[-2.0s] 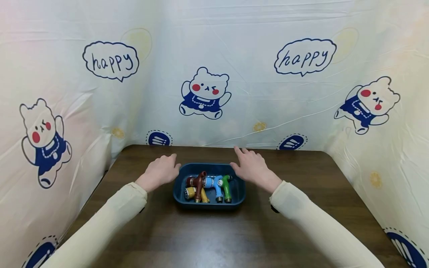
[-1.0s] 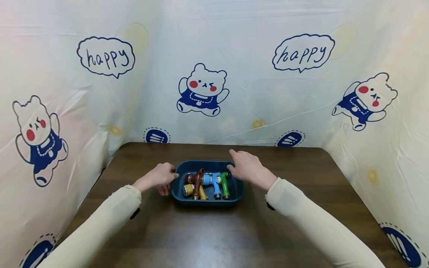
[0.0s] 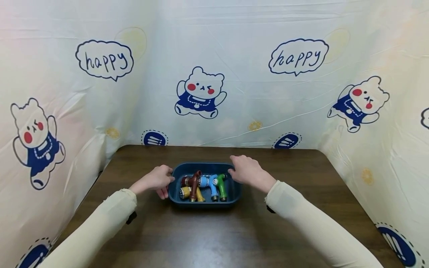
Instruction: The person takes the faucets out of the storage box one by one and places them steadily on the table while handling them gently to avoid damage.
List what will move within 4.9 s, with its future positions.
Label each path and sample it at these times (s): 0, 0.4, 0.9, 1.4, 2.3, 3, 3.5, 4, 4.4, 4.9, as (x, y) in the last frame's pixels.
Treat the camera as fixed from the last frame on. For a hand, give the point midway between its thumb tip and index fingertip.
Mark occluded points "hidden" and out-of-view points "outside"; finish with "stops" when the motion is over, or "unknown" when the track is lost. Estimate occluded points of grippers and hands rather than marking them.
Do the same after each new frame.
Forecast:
left hand: (168, 176) (165, 176) (162, 176) stops
right hand: (223, 165) (224, 166) (224, 166) (224, 167) (217, 172) (212, 177) (211, 177) (208, 182) (207, 184) (206, 185)

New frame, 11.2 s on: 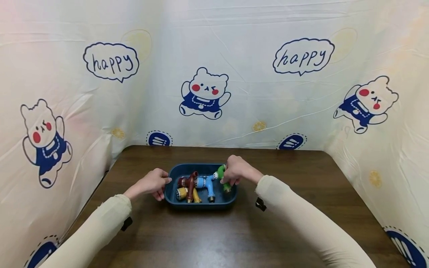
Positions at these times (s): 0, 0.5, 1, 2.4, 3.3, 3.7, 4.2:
green faucet: (223, 176) (226, 174) (229, 173) (240, 174) (248, 176) (251, 177) (255, 177)
right hand: (217, 181) (220, 180) (224, 179) (236, 180) (243, 182) (246, 182) (249, 182)

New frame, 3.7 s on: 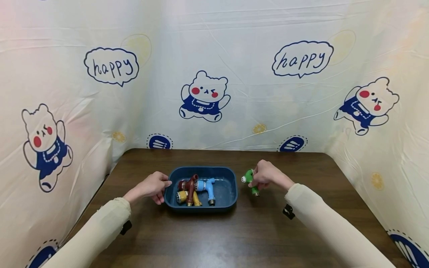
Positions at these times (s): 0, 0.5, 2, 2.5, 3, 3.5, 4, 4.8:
green faucet: (251, 179) (255, 179) (262, 178) stops
right hand: (246, 185) (250, 185) (257, 183) stops

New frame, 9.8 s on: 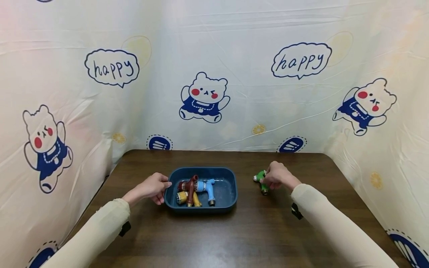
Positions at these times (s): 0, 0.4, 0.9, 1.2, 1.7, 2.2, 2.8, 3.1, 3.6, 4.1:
right hand: (258, 183) (258, 183) (256, 183) (255, 183) (252, 181) (248, 180) (241, 176) (237, 175) (232, 176) (224, 176)

